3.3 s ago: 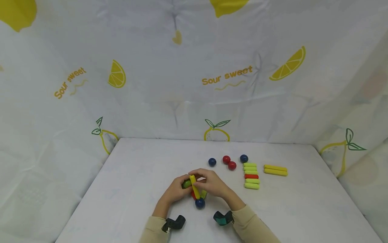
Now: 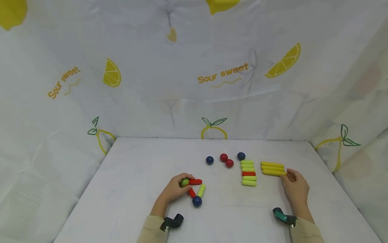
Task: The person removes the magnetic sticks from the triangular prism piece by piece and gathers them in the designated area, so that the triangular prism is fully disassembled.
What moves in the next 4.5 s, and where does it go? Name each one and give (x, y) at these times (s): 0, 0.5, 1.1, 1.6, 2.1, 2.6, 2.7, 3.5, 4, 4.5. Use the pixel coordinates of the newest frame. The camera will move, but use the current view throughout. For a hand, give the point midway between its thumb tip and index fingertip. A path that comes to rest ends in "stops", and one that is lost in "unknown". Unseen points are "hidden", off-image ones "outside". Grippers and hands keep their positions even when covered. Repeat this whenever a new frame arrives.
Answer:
short red magnetic stick: (195, 182) (195, 182) (195, 182) (195, 182) (196, 181) (196, 180) (196, 180) (199, 175) (219, 176) (246, 186)
right hand: (292, 173) (283, 166) (241, 169) (211, 176) (201, 181) (201, 182) (201, 181) (204, 176) (226, 178) (253, 186)

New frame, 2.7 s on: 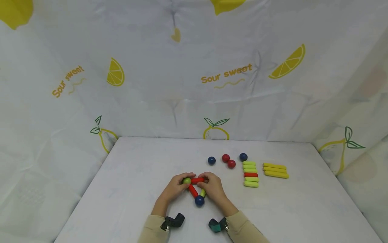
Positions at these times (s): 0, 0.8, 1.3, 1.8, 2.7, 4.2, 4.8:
short red magnetic stick: (198, 180) (200, 175) (222, 177) (248, 187) (253, 188) stops
right hand: (203, 181) (206, 176) (228, 178) (255, 187) (264, 186) (209, 186) (211, 189)

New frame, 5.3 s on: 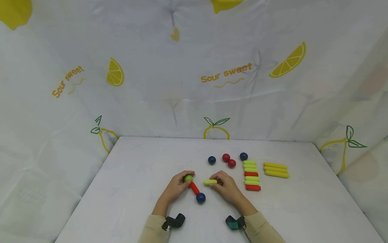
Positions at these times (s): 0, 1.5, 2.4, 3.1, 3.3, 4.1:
short lime magnetic stick: (210, 182) (256, 193) stops
dark blue ball: (201, 198) (209, 179) stops
short red magnetic stick: (195, 188) (199, 180) stops
right hand: (214, 183) (263, 193) (261, 190) (221, 180) (214, 178) (212, 181)

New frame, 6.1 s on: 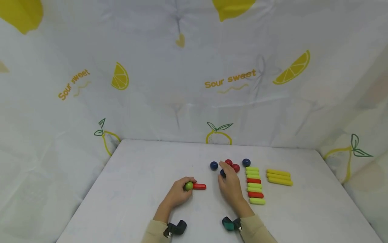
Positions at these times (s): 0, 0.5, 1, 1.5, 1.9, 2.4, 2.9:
short red magnetic stick: (199, 186) (202, 187) (203, 188) (208, 180) (229, 186) (256, 202) (258, 206)
right hand: (223, 170) (210, 185) (209, 189) (215, 183) (236, 187) (263, 203) (268, 209)

